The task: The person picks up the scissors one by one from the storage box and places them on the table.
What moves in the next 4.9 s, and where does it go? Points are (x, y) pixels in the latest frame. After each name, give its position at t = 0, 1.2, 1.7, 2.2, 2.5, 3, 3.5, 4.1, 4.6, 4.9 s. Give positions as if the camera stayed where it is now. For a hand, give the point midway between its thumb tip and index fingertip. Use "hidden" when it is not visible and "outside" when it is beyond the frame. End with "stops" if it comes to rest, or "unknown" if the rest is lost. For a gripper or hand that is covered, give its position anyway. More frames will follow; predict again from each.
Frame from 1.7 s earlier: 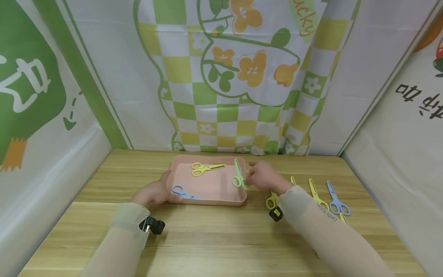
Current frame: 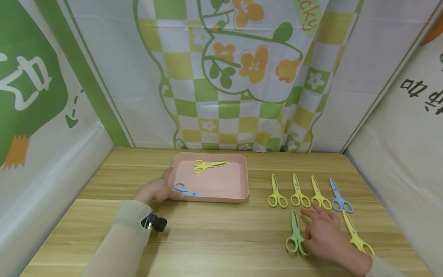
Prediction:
blue scissors: (188, 192) (188, 192) (188, 192) (188, 192) (188, 192) (188, 192) (194, 190) (209, 187) (215, 182) (215, 182)
right hand: (301, 241) (288, 243) (288, 235) (242, 206) (208, 197) (193, 195) (198, 195) (209, 185) (218, 181) (219, 180)

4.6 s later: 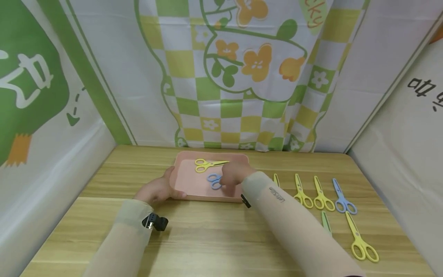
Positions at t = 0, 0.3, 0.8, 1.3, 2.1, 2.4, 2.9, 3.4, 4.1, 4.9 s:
blue scissors: (217, 182) (217, 181) (218, 185) (223, 189) (229, 172) (241, 169) (262, 181) (263, 207) (263, 229) (264, 231)
right hand: (220, 181) (221, 180) (220, 183) (224, 179) (234, 174) (243, 176) (265, 188) (270, 212) (269, 232) (265, 227)

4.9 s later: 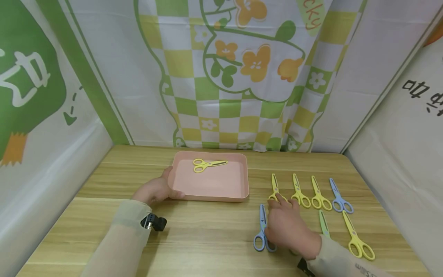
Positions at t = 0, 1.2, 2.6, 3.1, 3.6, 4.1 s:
yellow scissors: (208, 165) (208, 165) (219, 180) stops
right hand: (264, 227) (185, 175) (219, 182) (225, 183) (226, 184) (229, 180)

